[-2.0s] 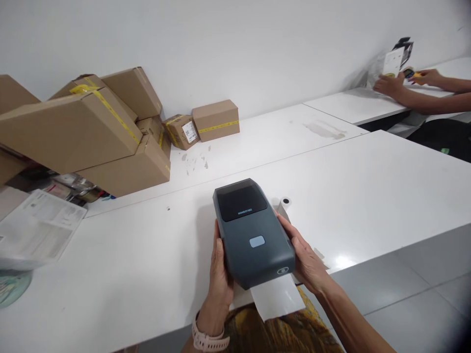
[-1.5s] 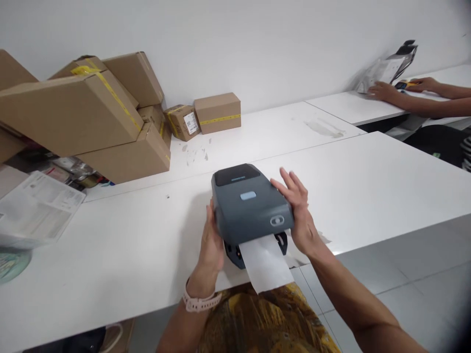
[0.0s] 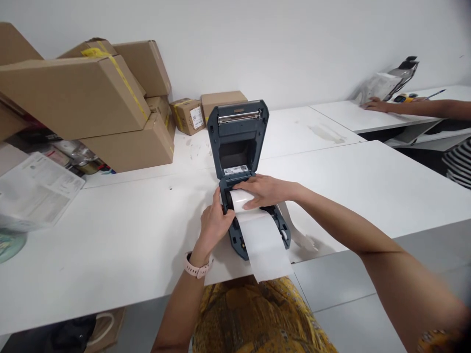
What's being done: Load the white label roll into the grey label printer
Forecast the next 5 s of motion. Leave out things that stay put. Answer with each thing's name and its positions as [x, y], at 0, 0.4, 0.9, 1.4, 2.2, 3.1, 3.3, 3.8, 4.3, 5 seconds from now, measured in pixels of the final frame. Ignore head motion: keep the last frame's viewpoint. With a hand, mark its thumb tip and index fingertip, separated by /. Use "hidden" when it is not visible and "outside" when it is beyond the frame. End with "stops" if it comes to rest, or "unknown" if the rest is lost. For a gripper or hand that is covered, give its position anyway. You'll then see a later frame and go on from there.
grey label printer: [244, 186] [244, 186] [244, 186] [244, 186] [244, 186] [244, 186] [244, 186] [244, 186] [244, 186] [240, 175]
large white label roll: [244, 199] [256, 196] [318, 189] [282, 177] stops
small white paper roll: [285, 194] [285, 194] [285, 194] [285, 194] [288, 191] [246, 210] stops
left hand: [228, 210]/[218, 187] [228, 211]/[219, 187] [228, 210]/[218, 187] [228, 209]/[217, 187] [228, 209]/[218, 186] [234, 207]/[220, 187] [233, 207]/[220, 187] [235, 207]/[221, 186] [234, 206]/[221, 186] [292, 291]/[285, 255]
right hand: [243, 208]/[233, 189] [267, 211]/[239, 181] [319, 195]/[310, 173] [294, 175]/[285, 157] [287, 197]/[278, 186] [243, 208]/[236, 208] [245, 215]/[236, 212] [254, 246]/[245, 227] [255, 257]/[243, 236] [282, 79]/[249, 90]

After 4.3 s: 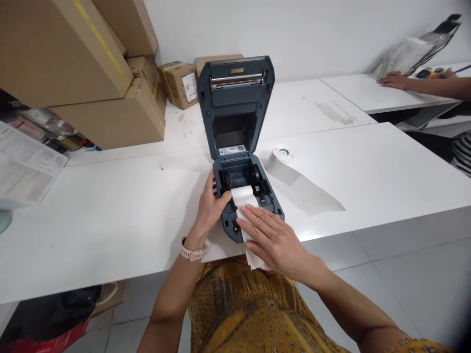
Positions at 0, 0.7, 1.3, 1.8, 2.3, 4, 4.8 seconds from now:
grey label printer: [238, 157] [235, 156] [248, 193] [248, 187] [248, 181] [246, 187] [248, 167]
left hand: [229, 189]/[215, 167] [281, 272]/[278, 239] [278, 303]/[295, 288] unknown
right hand: [247, 241]/[236, 221] [296, 23]/[251, 45] [258, 205]/[239, 195] unknown

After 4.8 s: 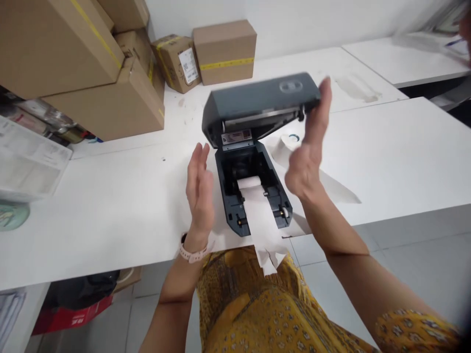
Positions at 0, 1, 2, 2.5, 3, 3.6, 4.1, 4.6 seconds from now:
grey label printer: [252, 157] [242, 149] stops
large white label roll: [290, 146] [290, 146] [290, 146] [291, 146] [270, 159] [244, 174] stops
small white paper roll: [249, 183] [244, 181] [291, 171] hidden hidden hidden hidden hidden
left hand: [212, 176]/[201, 146] [229, 184]/[212, 151] [229, 182]/[216, 152] [227, 182]/[214, 152] [227, 181]/[213, 151] [224, 182]/[215, 152] [225, 181]/[229, 161] [276, 232]/[271, 198]
right hand: [294, 139]/[324, 58] [240, 180]/[241, 183] [291, 175]/[283, 169] [296, 156]/[286, 131] unknown

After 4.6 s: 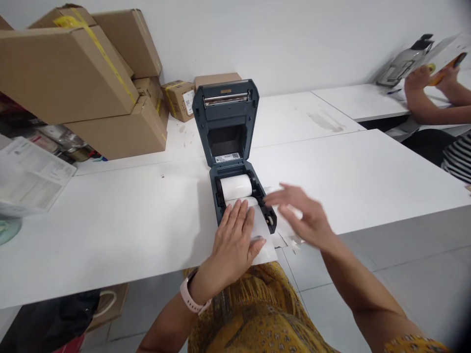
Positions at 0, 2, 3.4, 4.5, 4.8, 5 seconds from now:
grey label printer: [233, 164] [244, 200] [239, 196] [242, 197] [243, 193] [243, 183]
left hand: [263, 238]/[257, 208] [266, 209]/[257, 193] [253, 242]/[255, 262] [233, 238]/[210, 209] [213, 232]/[206, 200] [205, 196]/[193, 171]
right hand: [276, 210]/[262, 207] [237, 188]/[224, 172] [243, 229]/[244, 219] [276, 217]/[270, 192] [289, 221]/[274, 183] [278, 182]/[275, 133]

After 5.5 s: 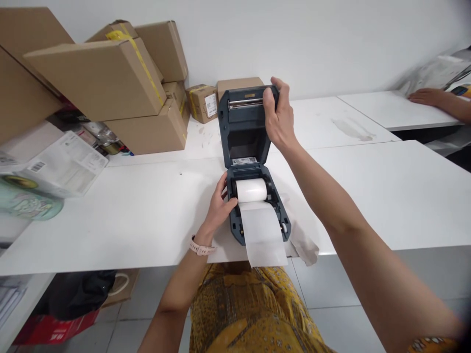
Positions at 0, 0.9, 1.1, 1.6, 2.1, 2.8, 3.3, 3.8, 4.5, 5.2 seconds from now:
large white label roll: [251, 190] [249, 189] [251, 191] [292, 168] [285, 170] stops
small white paper roll: hidden hidden hidden hidden hidden [310, 206] [249, 201] stops
left hand: [240, 196]/[227, 172] [236, 199]/[219, 172] [237, 199]/[218, 172] [237, 198]/[223, 173] [236, 199]/[226, 173] [237, 199]/[227, 173] [238, 198]/[227, 175] [242, 197]/[227, 175] [242, 197]/[228, 175] [248, 227]/[230, 198]
right hand: [269, 98]/[270, 74] [244, 202]/[236, 179] [256, 204]/[239, 178] [287, 174]/[285, 155] [295, 175]/[290, 175] [307, 210]/[285, 198] [250, 201]/[241, 198] [253, 199]/[242, 199] [257, 232]/[248, 221] [290, 220]/[280, 206]

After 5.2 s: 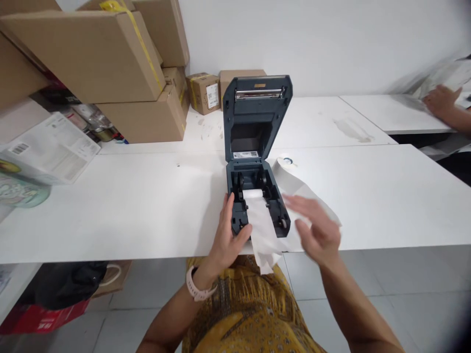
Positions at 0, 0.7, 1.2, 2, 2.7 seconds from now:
grey label printer: [256, 161] [262, 191] [260, 194] stops
left hand: [248, 221]/[230, 191] [218, 231]/[206, 203] [274, 222]/[264, 183] [260, 250]/[273, 269] [275, 243]/[279, 270]
right hand: [293, 215]/[284, 200] [333, 159]/[281, 172] [243, 193]/[232, 168] [289, 217]/[258, 208] [283, 213]/[260, 208]

